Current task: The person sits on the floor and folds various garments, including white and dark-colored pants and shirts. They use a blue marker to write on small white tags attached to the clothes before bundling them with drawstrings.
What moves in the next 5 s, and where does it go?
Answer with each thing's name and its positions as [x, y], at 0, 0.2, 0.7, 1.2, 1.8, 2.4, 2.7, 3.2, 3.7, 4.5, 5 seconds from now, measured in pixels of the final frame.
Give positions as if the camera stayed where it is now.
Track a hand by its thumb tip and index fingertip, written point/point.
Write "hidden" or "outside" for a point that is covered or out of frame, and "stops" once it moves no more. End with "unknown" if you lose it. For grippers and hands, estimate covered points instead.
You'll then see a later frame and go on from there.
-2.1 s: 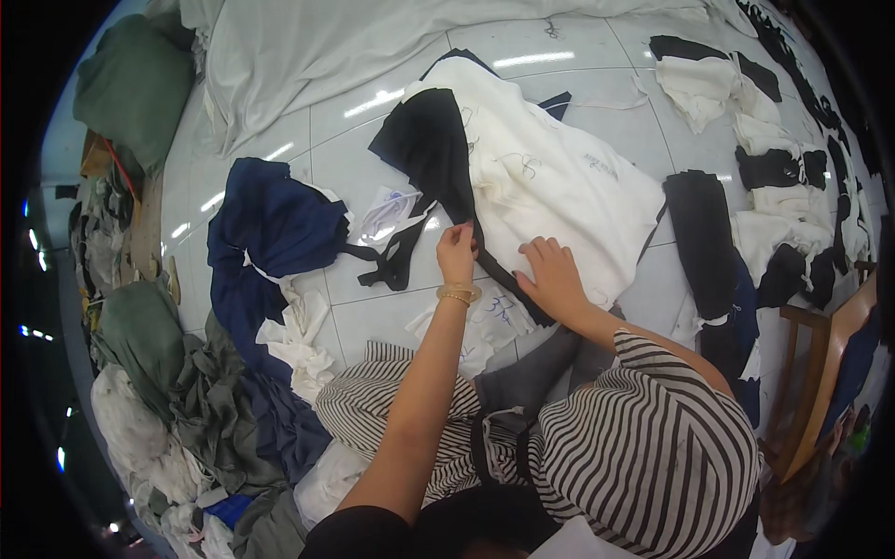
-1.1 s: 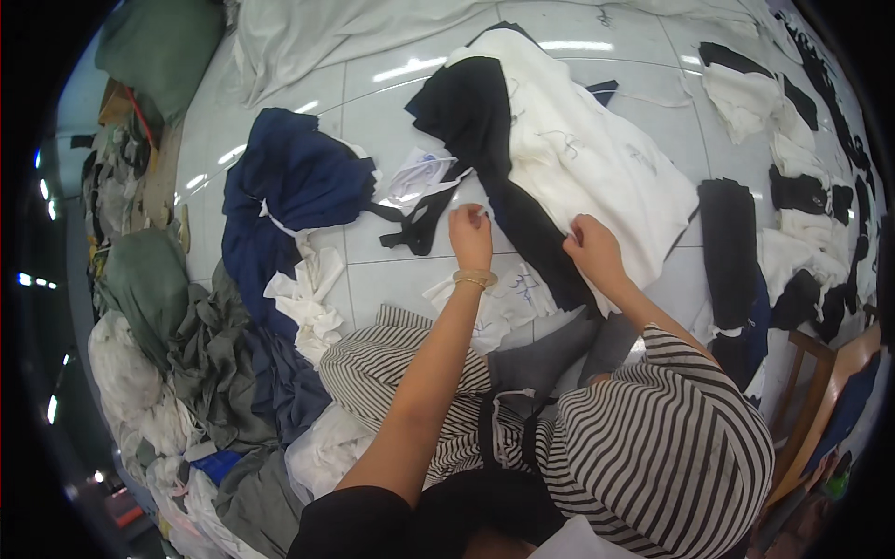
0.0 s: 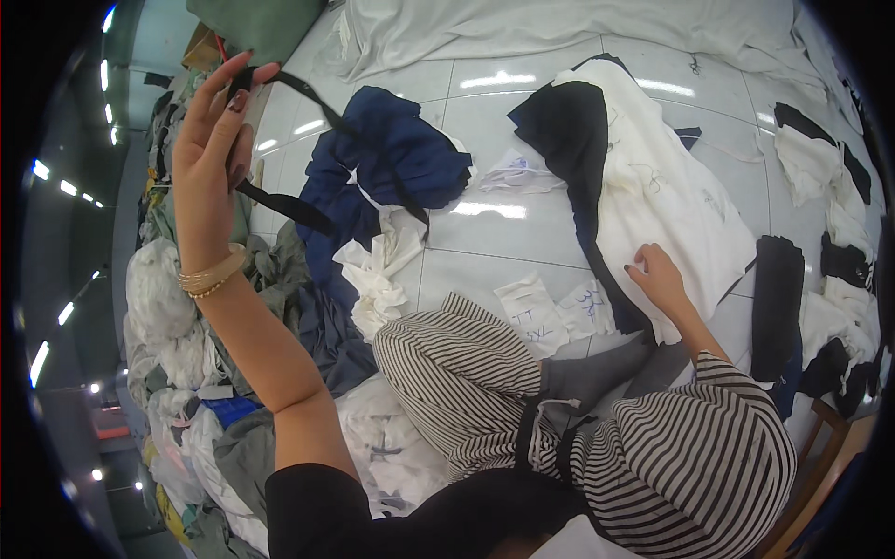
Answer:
black fabric strip: [301, 105] [372, 111] [510, 142] [562, 254] [543, 237] [542, 236] [546, 237] [547, 238] [545, 237] [565, 262] [562, 263]
small white handwritten tag: [587, 307] [587, 307] [587, 307] [587, 307] [585, 290] [593, 291] [603, 296] [603, 288] [588, 285] [406, 267] [476, 270]
left hand: [241, 99]/[251, 61] [314, 105]/[346, 63] [397, 124]/[421, 114] [564, 283]/[557, 271] [586, 290]/[584, 276] [589, 280]/[585, 272] [594, 291]/[585, 275] [599, 304]/[597, 303] [579, 300]/[576, 300] [382, 231]/[401, 236] [465, 226]/[487, 233]
right hand: [630, 271]/[641, 264] [629, 271]/[637, 248] [664, 253]/[655, 257] [738, 242]/[738, 253] [612, 296]/[608, 276] [624, 279]/[613, 258] [623, 282]/[607, 253] [614, 293]/[602, 258] [605, 296]/[597, 272] [671, 281]/[672, 258] [601, 291]/[600, 281]

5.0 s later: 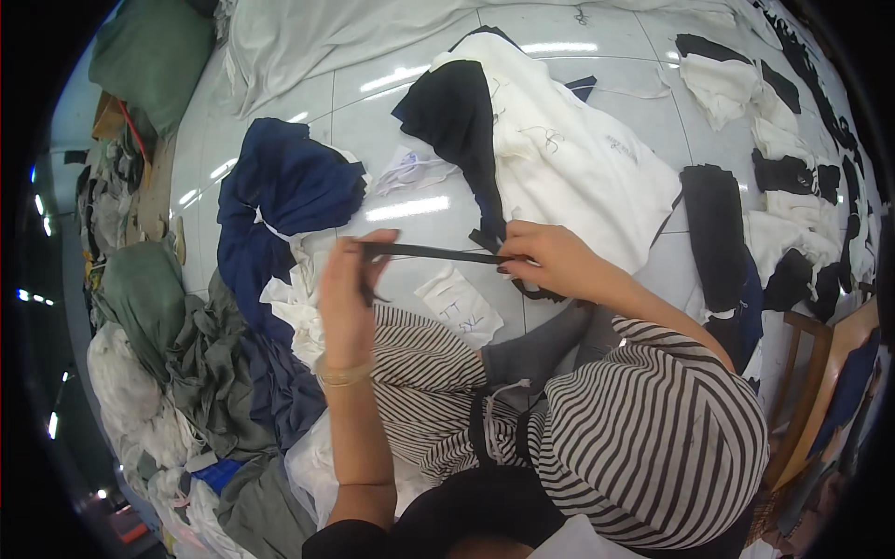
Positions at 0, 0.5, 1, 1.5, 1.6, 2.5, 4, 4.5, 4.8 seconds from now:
black fabric strip: [454, 254] [410, 288] [432, 284] [463, 264] [456, 260] [442, 272] [443, 278] [448, 266] [457, 248]
small white handwritten tag: [388, 279] [447, 266] [384, 312] [391, 296] stops
stack of white garment pieces: hidden hidden hidden hidden hidden [565, 146] [568, 123] [566, 116] [568, 107]
left hand: [344, 246]/[369, 246] [189, 319]/[195, 316] [243, 288]/[237, 282] [437, 224]/[457, 234] [423, 225]/[444, 233] [504, 168]/[513, 175] [530, 175]/[536, 191] [553, 154]/[562, 162] [559, 143]/[567, 146]
right hand: [507, 270]/[505, 260] [608, 250]/[593, 243] [577, 223]/[576, 226] [520, 225]/[527, 205] [524, 231]/[529, 213] [565, 192]/[563, 196] [575, 179]/[574, 144] [584, 158]/[578, 139] [593, 153]/[587, 134]

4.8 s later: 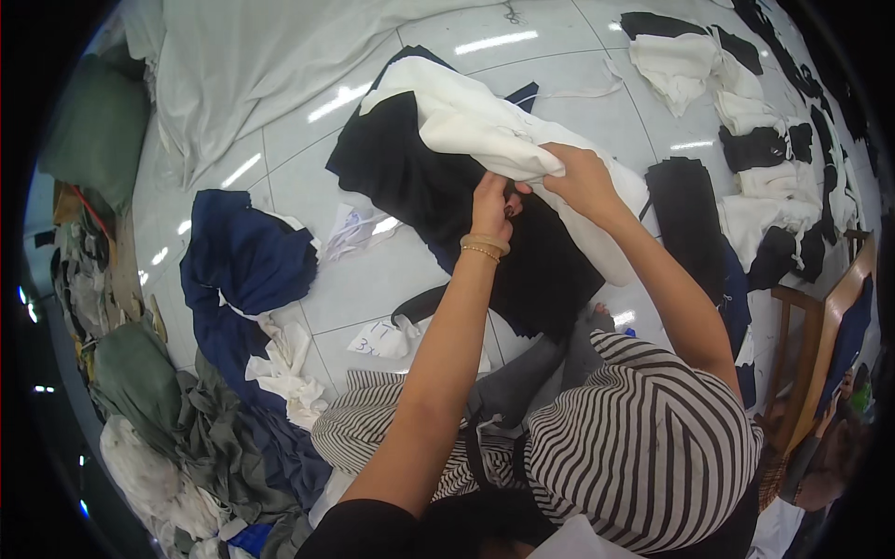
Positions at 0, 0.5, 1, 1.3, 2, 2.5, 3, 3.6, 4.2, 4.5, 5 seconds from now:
black fabric strip: [420, 303] [406, 308] [406, 305] [403, 302] [403, 296] [406, 295] [406, 300] [401, 302] [593, 52] [578, 61] [353, 311]
small white handwritten tag: [380, 340] [380, 340] [380, 340] [380, 340] [380, 340] [380, 340] [380, 340] [380, 340] [396, 295] [408, 263] [419, 270]
stack of white garment pieces: [510, 137] [503, 137] [516, 162] [503, 158] [513, 159] [509, 161] [508, 165] [505, 166] [512, 186] stops
left hand: [508, 170]/[518, 171] [519, 167]/[519, 157] [512, 177]/[506, 159] [500, 190]/[495, 169] [498, 174]/[492, 158] [501, 170]/[496, 156] [496, 166]/[493, 155] [487, 171]/[485, 161] [457, 242]/[452, 233] [390, 316]/[381, 314] [305, 342]/[306, 344]
right hand: [547, 180]/[537, 157] [535, 199]/[530, 168] [553, 122]/[540, 118] [517, 110]/[513, 111] [528, 102]/[516, 99] [543, 109]/[529, 106] [526, 128]/[514, 122] [522, 127]/[511, 119] outside outside outside

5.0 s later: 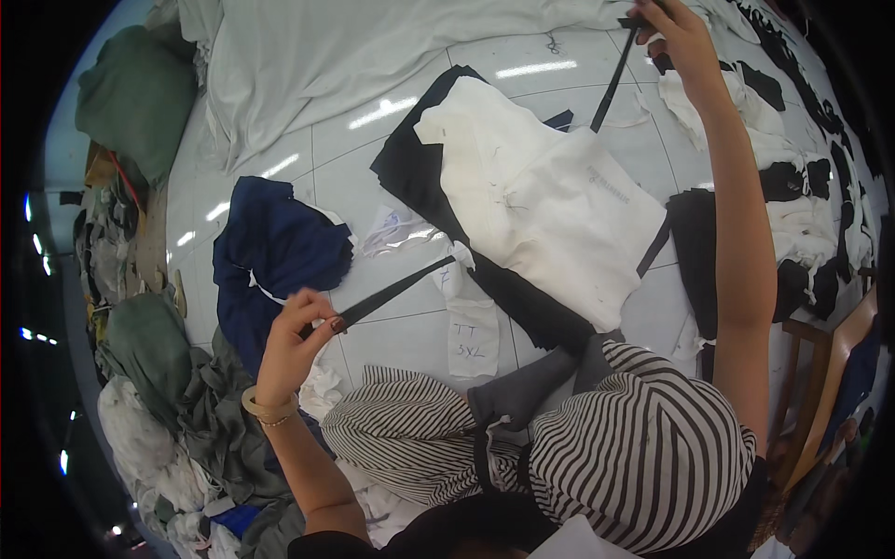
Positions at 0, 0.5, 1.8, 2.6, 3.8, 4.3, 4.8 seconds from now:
black fabric strip: [394, 289] [509, 173] [475, 192] [416, 213] [447, 229] [478, 219] [492, 235]
small white handwritten tag: [452, 273] [472, 255] [468, 260] [468, 260] [468, 260] [468, 260] [455, 278]
stack of white garment pieces: [534, 203] [534, 203] [522, 217] [507, 216] [509, 230] stops
left hand: [339, 321]/[339, 324] [483, 170]/[490, 187] [386, 183]/[410, 190] [374, 209]/[400, 203] [352, 206]/[366, 201] [452, 265]/[443, 255] [430, 281]/[432, 269]
right hand: [622, 2]/[622, 16] [519, 115]/[497, 94] [543, 187]/[554, 193] [455, 149]/[453, 146] [451, 203]/[450, 210] [458, 205]/[455, 213] [499, 221]/[497, 214]

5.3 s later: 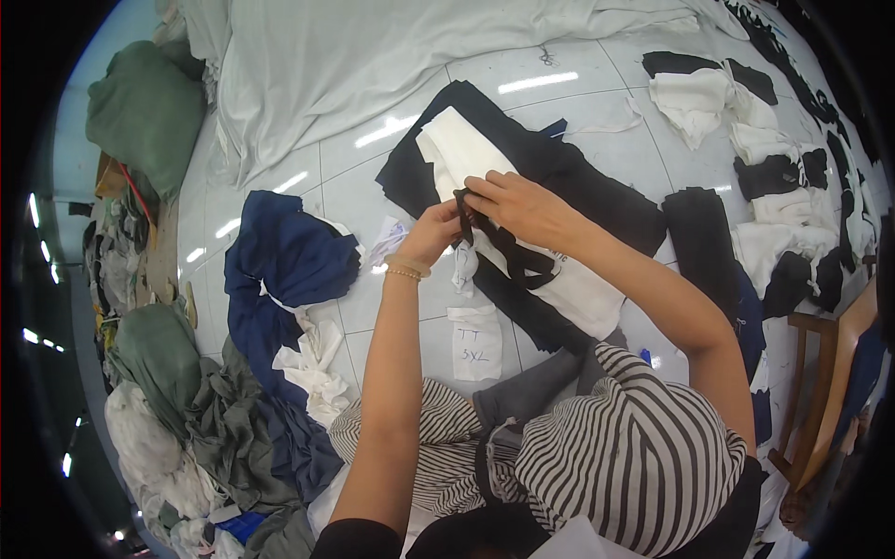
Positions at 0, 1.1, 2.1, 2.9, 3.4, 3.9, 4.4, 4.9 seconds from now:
black fabric strip: [492, 240] [505, 223] [494, 229] [487, 189] [475, 187] [469, 238] [462, 265] [491, 248]
left hand: [466, 218]/[477, 203] [384, 255]/[386, 255] [434, 263]/[439, 263] [473, 219]/[483, 227] [453, 221]/[459, 227] [442, 268]/[434, 267] [348, 279]/[349, 268] [487, 240]/[489, 233]
right hand: [491, 213]/[473, 200] [638, 157]/[634, 153] [559, 208]/[554, 210] [493, 231]/[489, 224] [473, 241]/[472, 239] [485, 236]/[475, 231] [491, 239]/[485, 237] [505, 245]/[500, 236]

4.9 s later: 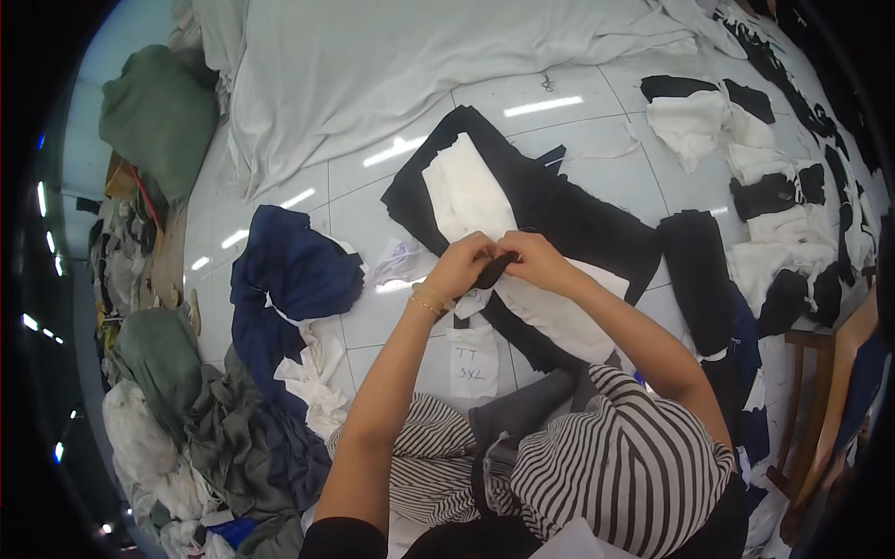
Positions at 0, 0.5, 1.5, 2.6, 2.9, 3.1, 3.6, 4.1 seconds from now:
black fabric strip: [492, 270] [488, 269] [493, 269] [496, 271] [494, 279] [495, 264] [593, 77] [670, 152]
stack of white garment pieces: [506, 259] [506, 259] [506, 259] [507, 261] [503, 262] [523, 267] [671, 61] [673, 170]
left hand: [488, 262]/[491, 255] [491, 249]/[493, 244] [421, 242]/[434, 245] [475, 269]/[483, 277] [465, 292]/[471, 290] [469, 320]/[494, 315] [553, 387]/[564, 383] [528, 384]/[539, 381]
right hand: [505, 267]/[500, 258] [509, 247]/[505, 239] [566, 259]/[567, 261] [559, 318]/[568, 287] [562, 315]/[560, 285] [581, 299]/[583, 245] outside [732, 217]/[729, 212]

